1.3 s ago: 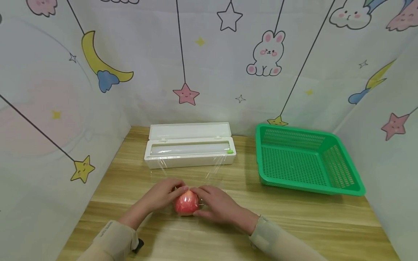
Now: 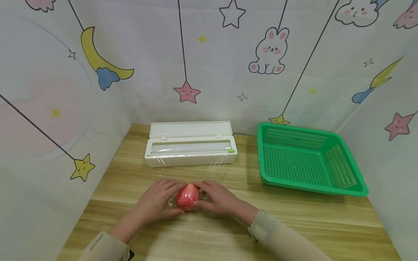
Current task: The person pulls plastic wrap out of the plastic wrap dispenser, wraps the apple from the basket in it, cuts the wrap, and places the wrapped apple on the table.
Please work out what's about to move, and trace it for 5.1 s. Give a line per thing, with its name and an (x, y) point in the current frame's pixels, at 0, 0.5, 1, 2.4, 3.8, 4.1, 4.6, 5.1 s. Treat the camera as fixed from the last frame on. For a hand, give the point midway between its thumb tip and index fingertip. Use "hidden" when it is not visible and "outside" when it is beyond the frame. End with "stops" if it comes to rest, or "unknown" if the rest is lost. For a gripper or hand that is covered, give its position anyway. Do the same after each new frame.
red apple: (187, 197) (187, 193) (188, 191) (190, 185) (189, 178) (189, 177) (191, 176) (190, 173)
clear plastic wrap sheet: (189, 177) (190, 174) (190, 173) (191, 170) (189, 170) (189, 170) (191, 168) (191, 166)
left hand: (183, 197) (185, 188) (185, 184) (185, 177) (185, 175) (186, 175) (189, 174) (188, 172)
right hand: (189, 193) (189, 187) (191, 182) (191, 182) (187, 177) (188, 175) (189, 174) (190, 172)

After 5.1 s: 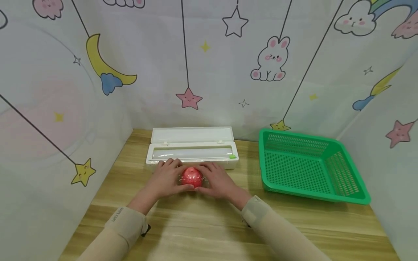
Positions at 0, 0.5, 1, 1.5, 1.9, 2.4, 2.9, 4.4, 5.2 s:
clear plastic wrap sheet: (192, 171) (192, 171) (191, 171) (191, 173) (192, 173) (192, 173) (192, 173) (183, 176) (182, 178)
left hand: (189, 177) (188, 177) (188, 177) (166, 169) (145, 162) (145, 162) (151, 168) (152, 167) (154, 153)
right hand: (191, 176) (191, 177) (191, 177) (192, 177) (205, 173) (224, 164) (221, 170) (183, 180) (184, 184)

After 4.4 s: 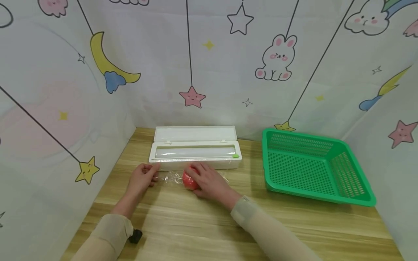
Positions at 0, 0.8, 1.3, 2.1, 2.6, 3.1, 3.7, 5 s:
red apple: (191, 180) (191, 185) (191, 186) (190, 187) (191, 188) (191, 188) (190, 192) (189, 197)
clear plastic wrap sheet: (185, 175) (185, 177) (183, 177) (184, 176) (183, 180) (183, 181) (183, 182) (182, 186)
left hand: (155, 166) (157, 152) (152, 148) (155, 151) (157, 160) (158, 160) (160, 158) (161, 159)
right hand: (186, 179) (187, 183) (187, 186) (186, 187) (185, 188) (186, 189) (185, 192) (184, 196)

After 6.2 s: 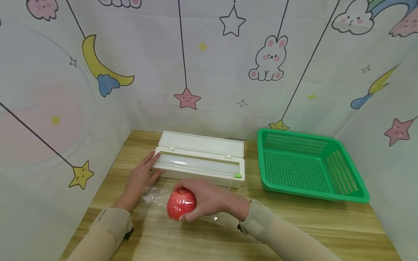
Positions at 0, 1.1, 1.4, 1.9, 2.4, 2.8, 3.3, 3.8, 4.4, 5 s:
red apple: (182, 205) (180, 214) (183, 219) (187, 223) (189, 223) (190, 222) (191, 221) (192, 221) (198, 225) (198, 225)
clear plastic wrap sheet: (178, 191) (179, 195) (188, 191) (191, 193) (192, 194) (192, 193) (192, 194) (191, 200) (201, 206) (201, 206)
left hand: (159, 162) (159, 161) (160, 161) (159, 162) (159, 162) (160, 163) (156, 162) (147, 162) (171, 160) (203, 164)
right hand: (175, 203) (174, 213) (177, 218) (180, 223) (182, 223) (182, 223) (181, 224) (186, 215) (217, 189) (236, 173)

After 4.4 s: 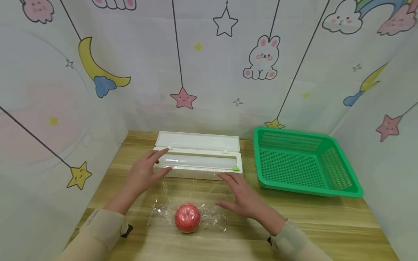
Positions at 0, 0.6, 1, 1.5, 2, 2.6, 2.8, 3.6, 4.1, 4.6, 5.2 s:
clear plastic wrap sheet: (191, 200) (191, 200) (191, 200) (191, 200) (204, 205) (209, 213) (211, 213) (179, 198) (178, 197) (178, 198) (198, 201)
left hand: (168, 159) (200, 163) (208, 164) (220, 167) (221, 182) (226, 188) (225, 185) (223, 186) (220, 184) (221, 186) (210, 172)
right hand: (213, 187) (232, 171) stops

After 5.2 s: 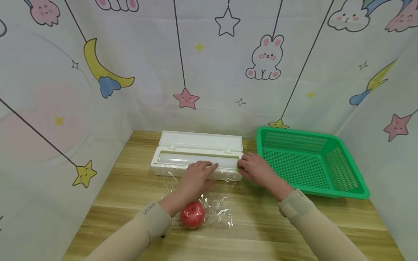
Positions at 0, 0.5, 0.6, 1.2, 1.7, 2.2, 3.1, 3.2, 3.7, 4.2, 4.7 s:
clear plastic wrap sheet: (202, 202) (202, 202) (202, 202) (202, 202) (202, 202) (202, 202) (188, 195) stops
left hand: (213, 172) (207, 166) (209, 167) (217, 170) (216, 170) (217, 170) (227, 185) (226, 183) (226, 184) (227, 186) (222, 186)
right hand: (235, 169) (235, 170) (235, 170) (235, 170) (234, 170) (228, 168) (227, 168) (227, 168) (225, 168) (219, 167) (216, 169)

